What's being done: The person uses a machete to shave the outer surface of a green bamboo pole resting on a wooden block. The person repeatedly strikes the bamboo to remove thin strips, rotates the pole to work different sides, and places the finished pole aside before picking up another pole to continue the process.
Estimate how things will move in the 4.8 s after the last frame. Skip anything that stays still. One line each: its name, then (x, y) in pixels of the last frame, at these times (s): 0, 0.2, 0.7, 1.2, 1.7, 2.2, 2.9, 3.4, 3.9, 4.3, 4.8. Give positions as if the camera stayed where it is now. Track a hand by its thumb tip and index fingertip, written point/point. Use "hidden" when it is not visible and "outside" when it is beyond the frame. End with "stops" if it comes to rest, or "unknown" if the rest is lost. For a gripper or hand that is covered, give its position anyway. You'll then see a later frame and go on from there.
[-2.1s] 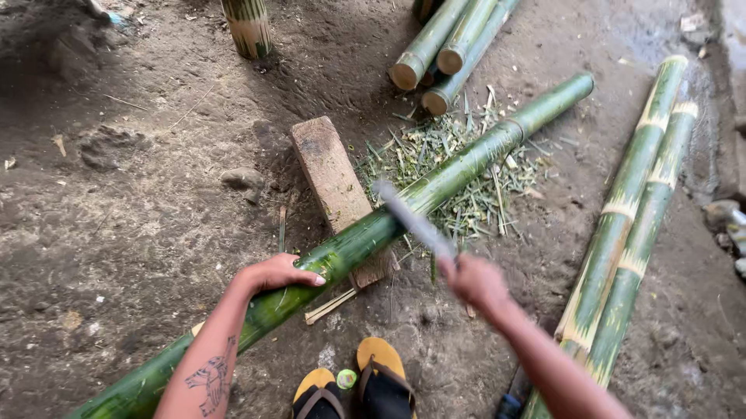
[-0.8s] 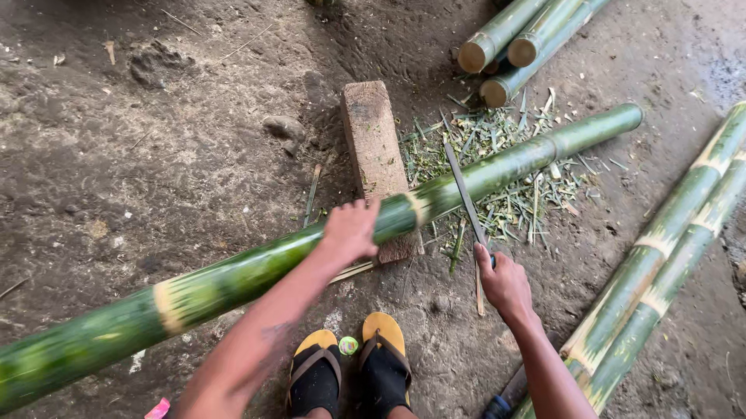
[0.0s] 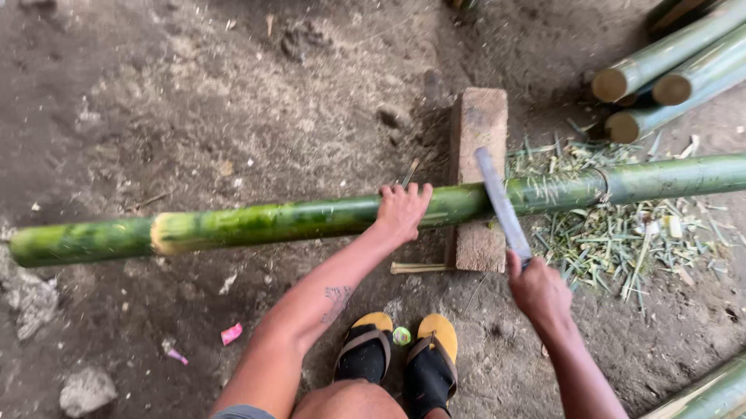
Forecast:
green bamboo pole: (367, 215) (353, 219) (385, 231) (419, 214) (432, 215) (424, 217) (436, 220) (421, 227) (422, 229) (420, 228) (424, 232)
machete with steel blade: (506, 216) (523, 223) (500, 228) (459, 238) (515, 207) (462, 230) (570, 204) (570, 219) (468, 230) (493, 227) (566, 214)
left hand: (414, 237)/(425, 183) (404, 246)/(410, 190) (338, 264)/(350, 222) (406, 248)/(401, 201) (407, 249)/(402, 200) (408, 248)/(400, 197) (408, 252)/(408, 204) (390, 260)/(386, 209) (394, 265)/(384, 218) (397, 263)/(390, 214) (398, 269)/(392, 217)
right hand: (513, 255)/(529, 283) (528, 265)/(548, 287) (506, 274)/(525, 289) (494, 278)/(506, 285) (506, 250)/(518, 272) (489, 263)/(506, 279) (558, 242)/(564, 270) (559, 263)/(561, 290) (478, 272)/(493, 294) (496, 266)/(509, 290) (559, 258)/(562, 283)

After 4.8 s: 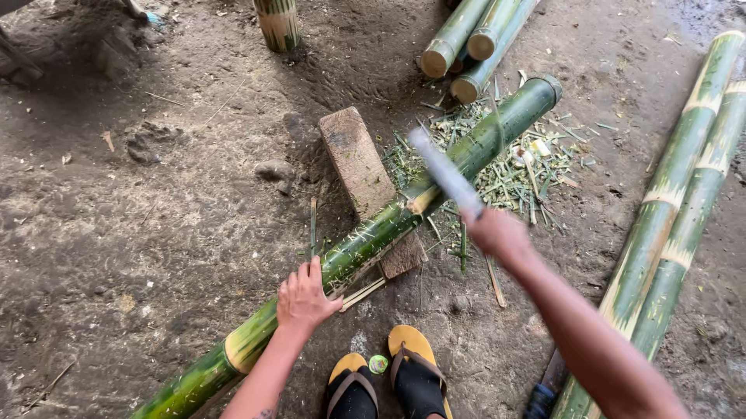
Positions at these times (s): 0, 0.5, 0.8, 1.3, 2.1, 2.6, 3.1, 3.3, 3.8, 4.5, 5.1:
machete with steel blade: (450, 180) (428, 207) (416, 208) (477, 166) (373, 254) (425, 197) (488, 152) (446, 183) (420, 204) (438, 186) (403, 243)
right hand: (463, 220)/(479, 237) (441, 245)/(456, 262) (428, 247)/(451, 258) (481, 199)/(500, 226) (410, 262)/(434, 269) (431, 239)/(452, 249) (487, 190)/(502, 217) (462, 220)/(478, 242) (436, 243)/(454, 260) (453, 226)/(471, 244) (432, 277)/(455, 270)

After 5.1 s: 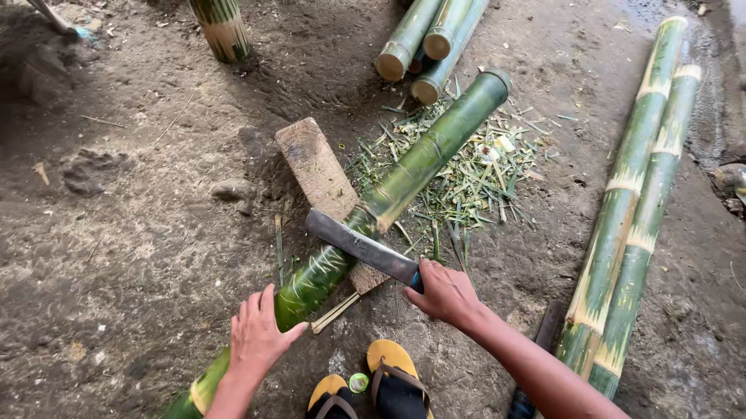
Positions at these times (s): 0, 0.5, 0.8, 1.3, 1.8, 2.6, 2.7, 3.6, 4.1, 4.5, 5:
green bamboo pole: (329, 265) (326, 272) (325, 269) (324, 269) (321, 266) (321, 264) (322, 262) (333, 287) (324, 296) (324, 296) (329, 283)
machete with steel blade: (373, 253) (372, 240) (335, 301) (345, 295) (343, 294) (368, 233) (341, 285) (381, 233) (361, 263) (403, 211) (432, 186)
left hand: (307, 327)/(271, 284) (312, 324)/(280, 297) (313, 323)/(281, 299) (311, 323)/(285, 295) (306, 323)/(280, 293) (304, 318)/(289, 288) (304, 318)/(286, 287) (330, 331)/(297, 297) (331, 327)/(299, 295) stops
right hand: (405, 285)/(428, 275) (392, 281)/(416, 286) (377, 309)/(400, 305) (386, 293)/(411, 291) (386, 294)/(411, 290) (396, 260)/(420, 271) (381, 286)/(407, 284) (402, 280)/(429, 289) (395, 286)/(421, 289) (422, 245)/(447, 261) (446, 222)/(467, 245)

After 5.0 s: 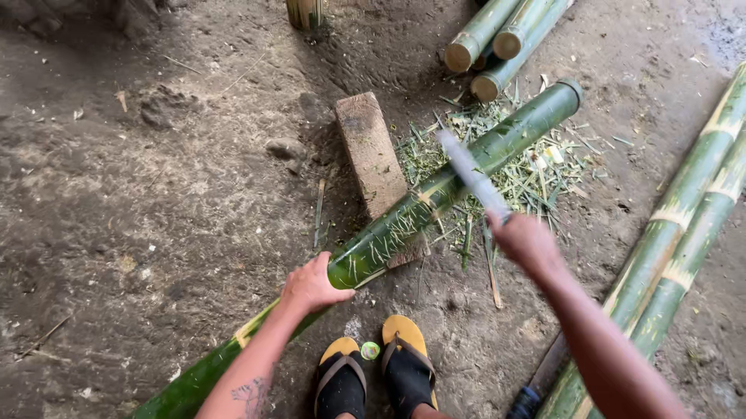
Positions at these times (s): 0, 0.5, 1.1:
machete with steel blade: (478, 183) (467, 183) (400, 231)
right hand: (485, 220)/(500, 246) (468, 222)/(485, 248) (430, 259)/(450, 267)

